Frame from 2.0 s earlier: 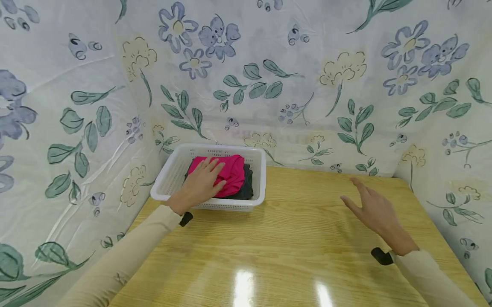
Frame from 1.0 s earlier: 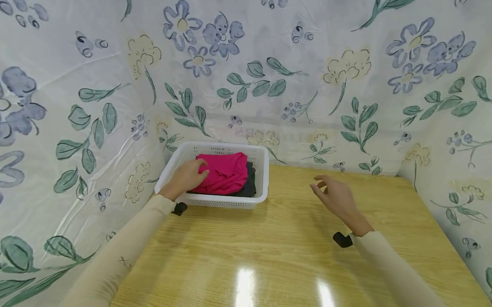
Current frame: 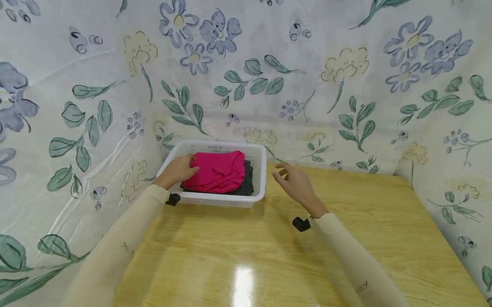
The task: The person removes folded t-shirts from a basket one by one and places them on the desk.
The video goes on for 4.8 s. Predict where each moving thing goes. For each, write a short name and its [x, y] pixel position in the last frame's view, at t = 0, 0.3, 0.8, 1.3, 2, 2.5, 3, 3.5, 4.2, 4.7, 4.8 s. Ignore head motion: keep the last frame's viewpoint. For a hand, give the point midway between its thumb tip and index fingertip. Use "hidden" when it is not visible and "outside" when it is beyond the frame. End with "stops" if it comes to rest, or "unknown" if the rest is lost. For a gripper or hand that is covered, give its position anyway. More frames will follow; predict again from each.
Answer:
left hand: [186, 165] [185, 163] [182, 160] [182, 160] [187, 162] [192, 162] [194, 168] [193, 165] [195, 160] [200, 159] [201, 159]
right hand: [261, 170] [249, 166] [232, 164] [226, 167] [221, 167] [217, 169] [215, 170] [216, 170] [220, 164] [225, 162] [227, 162]

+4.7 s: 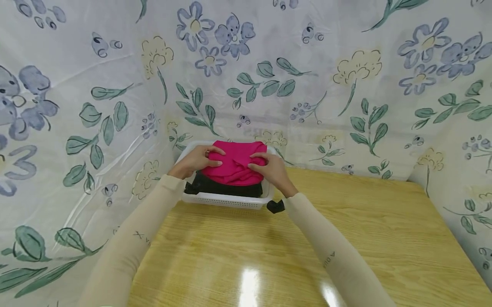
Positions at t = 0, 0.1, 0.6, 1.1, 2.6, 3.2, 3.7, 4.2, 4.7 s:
pink folded t-shirt: [236, 163] [238, 163] [250, 160] [268, 158] [309, 174] [309, 181] [308, 185] stops
left hand: [212, 159] [213, 158] [225, 156] [242, 155] [284, 170] [285, 176] [281, 183] [281, 188] [288, 181]
right hand: [237, 162] [238, 162] [251, 160] [269, 159] [307, 174] [305, 179] [304, 182] [308, 184] [313, 181]

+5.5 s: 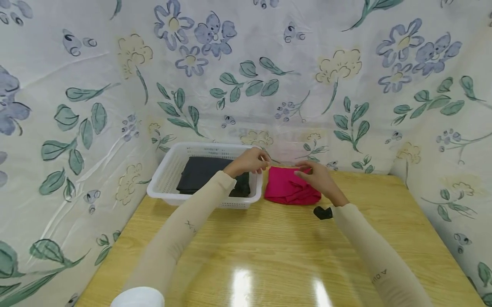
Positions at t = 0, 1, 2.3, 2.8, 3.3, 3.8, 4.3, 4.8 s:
dark gray folded t-shirt: [211, 174] [211, 174] [211, 176] [210, 176] [210, 174] [210, 173] [213, 169] [216, 164]
left hand: [257, 164] [213, 159] [182, 166] [179, 169] [179, 165] [179, 163] [184, 162] [187, 159]
right hand: [281, 169] [233, 169] [218, 179] [216, 177] [215, 176] [214, 174] [216, 167] [221, 162]

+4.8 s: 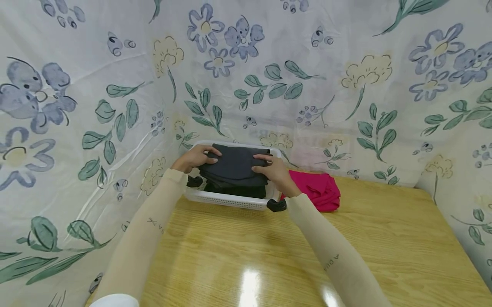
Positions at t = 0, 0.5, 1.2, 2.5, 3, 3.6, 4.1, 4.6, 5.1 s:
dark gray folded t-shirt: [237, 164] [244, 162] [263, 162] [305, 166] [321, 168] [342, 175] [360, 182] [375, 189] [382, 193]
left hand: [208, 157] [214, 155] [231, 156] [268, 161] [284, 163] [304, 170] [320, 177] [334, 184] [341, 186]
right hand: [241, 162] [250, 159] [269, 160] [312, 164] [328, 167] [349, 173] [368, 180] [382, 187] [388, 192]

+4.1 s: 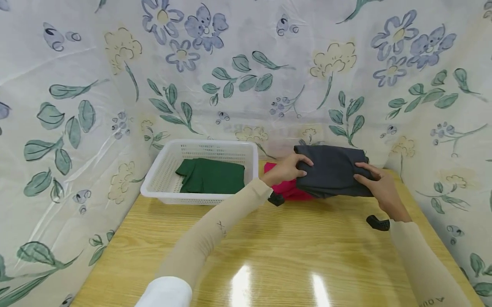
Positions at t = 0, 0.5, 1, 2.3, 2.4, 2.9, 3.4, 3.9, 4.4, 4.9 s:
dark gray folded t-shirt: [333, 171] [347, 176] [353, 180] [344, 186] stops
left hand: [296, 169] [309, 174] [317, 176] [309, 185] [308, 186] [306, 178] [295, 168] [276, 160] [254, 157] [233, 155]
right hand: [341, 168] [353, 173] [359, 177] [350, 183] [350, 183] [348, 176] [329, 168] [302, 161] [275, 159] [251, 162]

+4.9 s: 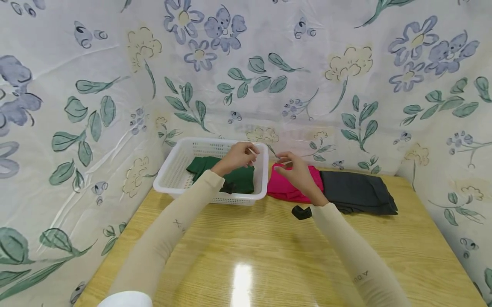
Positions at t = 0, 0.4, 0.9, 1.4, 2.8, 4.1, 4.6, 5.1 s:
green folded t-shirt: [220, 175] [220, 175] [220, 175] [220, 175] [219, 175] [227, 166] [238, 163] [254, 163]
left hand: [244, 154] [228, 152] [207, 153] [195, 157] [197, 165] [202, 159] [212, 157] [227, 157]
right hand: [262, 162] [247, 163] [230, 168] [221, 174] [223, 172] [230, 162] [242, 160] [259, 161]

